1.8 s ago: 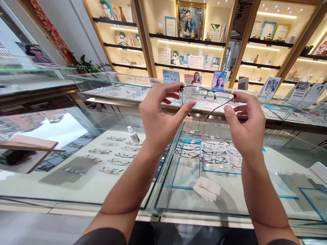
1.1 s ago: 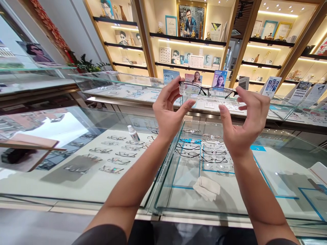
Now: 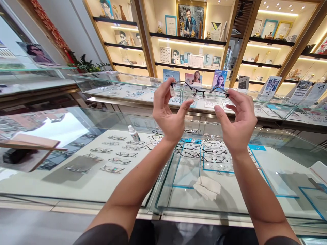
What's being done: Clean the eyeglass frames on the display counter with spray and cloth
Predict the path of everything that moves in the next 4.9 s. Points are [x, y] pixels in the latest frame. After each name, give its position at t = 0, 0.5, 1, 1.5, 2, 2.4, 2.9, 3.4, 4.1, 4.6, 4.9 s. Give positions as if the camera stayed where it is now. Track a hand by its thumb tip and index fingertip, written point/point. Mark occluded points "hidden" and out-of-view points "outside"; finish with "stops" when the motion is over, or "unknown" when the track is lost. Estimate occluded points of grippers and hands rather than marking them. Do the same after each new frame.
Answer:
black half-rim eyeglasses: [199, 92] [204, 95] [204, 96] [204, 97] [206, 97] [204, 96] [204, 97] [198, 119] [192, 115] [194, 131] [192, 135]
left hand: [192, 102]/[169, 76] [193, 103]/[176, 78] [196, 106]/[173, 80] [195, 105]/[176, 81] [197, 107]/[180, 84] [196, 106]/[179, 81] [190, 96]/[189, 86] [201, 109]/[201, 110] [188, 116]/[191, 123] [169, 124]/[169, 129] [169, 126]/[166, 128]
right hand: [218, 106]/[224, 89] [232, 102]/[228, 98] [231, 99]/[227, 93] [232, 100]/[225, 91] [234, 98]/[229, 93] [231, 99]/[225, 95] [225, 107]/[219, 88] [208, 119]/[196, 106] [198, 119]/[196, 122] [199, 128]/[198, 129] [195, 130]/[194, 133]

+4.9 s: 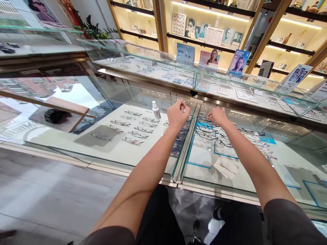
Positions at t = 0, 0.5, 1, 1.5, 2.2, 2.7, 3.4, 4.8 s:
thin metal round eyeglasses: [205, 114] [205, 114] [205, 113] [210, 121] [219, 124] [221, 125] [222, 126] [234, 119]
left hand: [186, 108]/[184, 109] [187, 109]/[185, 109] [189, 110]/[187, 111] [212, 122]/[213, 124] [218, 124]/[211, 128] [219, 126]/[211, 129] [205, 116]/[203, 119] [215, 127]/[212, 126]
right hand: [208, 116]/[207, 118] [209, 115]/[207, 119] [211, 114]/[207, 115] [218, 127]/[210, 118] [217, 124]/[215, 125] [219, 125]/[218, 126] [221, 124]/[222, 127] [234, 117]/[230, 119]

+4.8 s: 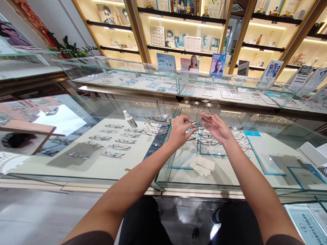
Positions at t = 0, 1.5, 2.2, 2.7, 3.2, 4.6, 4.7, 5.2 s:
thin metal round eyeglasses: [207, 117] [208, 114] [197, 122] [198, 123] [203, 120] [205, 118] [209, 116] [213, 112]
small white spray bottle: [130, 120] [168, 113] [182, 123] [183, 123] [180, 121] [131, 120] stops
left hand: [197, 127]/[195, 127] [171, 105]/[171, 112] [188, 118]/[185, 126] [190, 120]/[184, 128] [187, 118]/[182, 123] unknown
right hand: [210, 115]/[209, 118] [209, 117]/[210, 118] [197, 124]/[198, 127] [195, 126]/[197, 129] [202, 119]/[203, 122] [205, 118]/[208, 120] [208, 115]/[211, 118] [213, 112]/[215, 115]

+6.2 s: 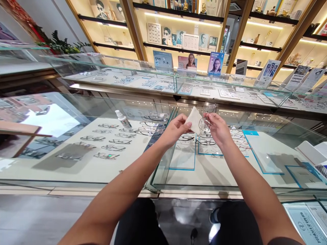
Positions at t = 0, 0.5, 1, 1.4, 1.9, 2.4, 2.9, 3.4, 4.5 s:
thin metal round eyeglasses: [206, 118] [201, 119] [199, 119] [199, 120] [199, 120] [199, 120] [198, 120] [196, 121] [190, 128]
beige cleaning cloth: [194, 120] [197, 128] [198, 130] [191, 128] [195, 132] [194, 131] [193, 129] [189, 129] [188, 123]
left hand: [193, 122]/[186, 125] [200, 128]/[193, 123] [203, 133]/[202, 130] [199, 126]/[196, 130] [198, 128]/[197, 133] [203, 131]/[197, 134] [203, 133]/[199, 127] [196, 122]/[191, 130] [194, 122]/[190, 125]
right hand: [207, 114]/[209, 117] [200, 119]/[202, 121] [200, 120]/[201, 122] [197, 122]/[199, 125] [200, 120]/[200, 123] [199, 122]/[199, 124] [199, 121]/[198, 123] [195, 122]/[195, 125] [193, 126]/[195, 130]

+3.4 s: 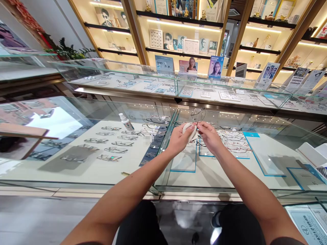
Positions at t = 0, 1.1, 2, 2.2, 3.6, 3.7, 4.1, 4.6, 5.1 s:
thin metal round eyeglasses: [197, 123] [191, 131] [190, 129] [190, 132] [207, 122] [206, 122] [197, 123] [194, 124] [193, 125]
beige cleaning cloth: [190, 131] [188, 125] [188, 124] [186, 125] [198, 170] stops
left hand: [196, 125]/[191, 132] [195, 124]/[191, 127] [197, 129]/[196, 121] [196, 126]/[194, 122] [197, 143]/[198, 143] [193, 135]/[194, 136] [187, 126]/[185, 128] [184, 119]/[183, 125] [189, 124]/[187, 121]
right hand: [196, 125]/[196, 127] [194, 128]/[196, 133] [193, 129]/[195, 134] [191, 131]/[192, 135] [208, 119]/[209, 123] [208, 119]/[209, 123] [206, 122]/[209, 126] [205, 125]/[208, 129] [205, 127]/[209, 131]

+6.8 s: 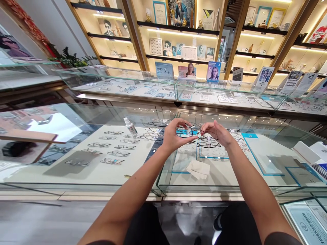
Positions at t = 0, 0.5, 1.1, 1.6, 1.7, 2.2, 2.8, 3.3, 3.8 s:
thin metal round eyeglasses: [194, 130] [196, 117] [207, 87] [204, 88] [204, 88] [203, 86] [207, 85] stops
left hand: [198, 137]/[186, 125] [193, 115]/[175, 111] [184, 94]/[173, 91] [176, 85]/[171, 93] [176, 85]/[170, 92] [178, 84]/[167, 89] [170, 81]/[161, 88] [170, 81]/[170, 85] [170, 80]/[170, 86]
right hand: [213, 119]/[203, 133] [200, 124]/[209, 105] [219, 101]/[229, 79] [215, 103]/[223, 84] [216, 103]/[222, 83] [216, 100]/[221, 80] [218, 98]/[226, 77] stops

